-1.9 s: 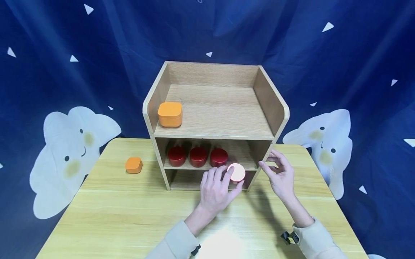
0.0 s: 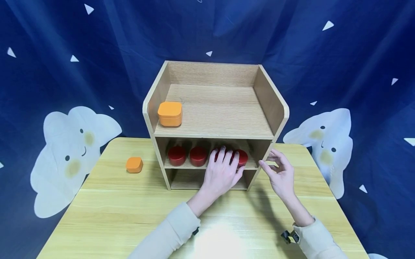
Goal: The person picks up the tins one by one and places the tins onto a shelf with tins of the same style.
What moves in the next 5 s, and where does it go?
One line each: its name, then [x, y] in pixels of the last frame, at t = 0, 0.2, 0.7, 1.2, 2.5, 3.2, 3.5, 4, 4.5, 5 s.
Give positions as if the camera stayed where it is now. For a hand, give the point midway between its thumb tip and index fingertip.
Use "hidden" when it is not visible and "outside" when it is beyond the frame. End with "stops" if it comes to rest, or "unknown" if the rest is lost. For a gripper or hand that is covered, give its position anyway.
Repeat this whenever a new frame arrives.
left hand: [240, 160] [240, 160] [233, 168] [208, 177] [138, 174] [128, 164] [128, 164] [130, 164] [130, 166] [128, 166]

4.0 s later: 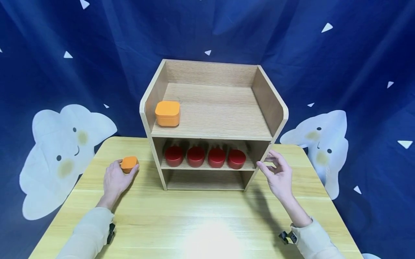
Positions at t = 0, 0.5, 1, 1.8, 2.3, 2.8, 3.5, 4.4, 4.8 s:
square orange tin: [129, 165] [128, 166] [127, 166] [128, 162] [127, 158] [126, 156] [163, 152] [201, 130] [201, 124]
left hand: [126, 164] [125, 166] [124, 167] [124, 163] [121, 160] [118, 158] [158, 151] [198, 130] [198, 122]

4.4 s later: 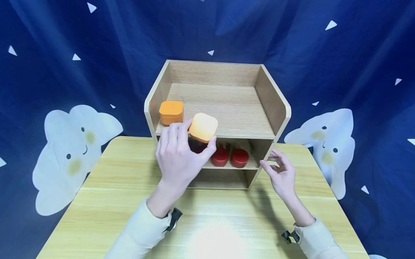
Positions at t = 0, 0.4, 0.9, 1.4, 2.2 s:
square orange tin: [203, 128] [203, 123] [203, 120] [203, 117] [202, 116]
left hand: [200, 129] [201, 121] [202, 118] [202, 114] [200, 123]

